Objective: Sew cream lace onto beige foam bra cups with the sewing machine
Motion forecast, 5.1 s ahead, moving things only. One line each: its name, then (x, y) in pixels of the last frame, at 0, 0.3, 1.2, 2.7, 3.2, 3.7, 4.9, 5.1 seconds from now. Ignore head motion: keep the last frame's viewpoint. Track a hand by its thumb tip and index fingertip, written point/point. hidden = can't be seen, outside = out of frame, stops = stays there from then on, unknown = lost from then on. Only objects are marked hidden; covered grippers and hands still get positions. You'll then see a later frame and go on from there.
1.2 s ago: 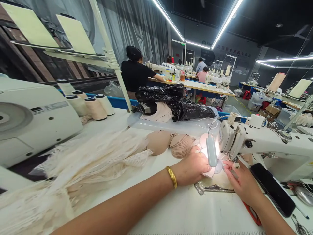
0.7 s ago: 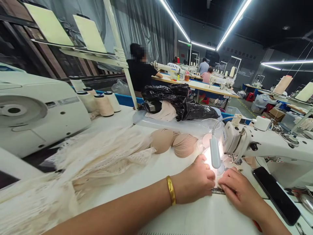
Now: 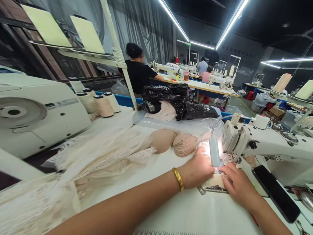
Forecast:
bra cup with cream lace: (211, 160) (207, 148) (190, 159) hidden hidden hidden hidden hidden
pile of cream lace: (90, 170) (90, 170) (90, 170) (90, 170) (24, 219) outside hidden hidden
single cream lace piece: hidden hidden hidden hidden hidden (155, 208) (180, 212) outside
red thread snips: (254, 219) (254, 219) (254, 219) (254, 219) (254, 219) (254, 219) (254, 219) (248, 195)

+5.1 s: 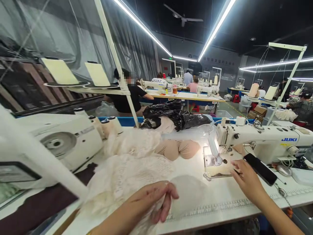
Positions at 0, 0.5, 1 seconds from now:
single cream lace piece: (154, 215) (193, 209) (200, 174)
red thread snips: (238, 172) (218, 187) (234, 177)
left hand: (174, 185)/(176, 203) (213, 192)/(213, 179) (173, 159)/(174, 152)
right hand: (232, 170)/(229, 166) (218, 188)/(220, 195) (233, 179)/(235, 185)

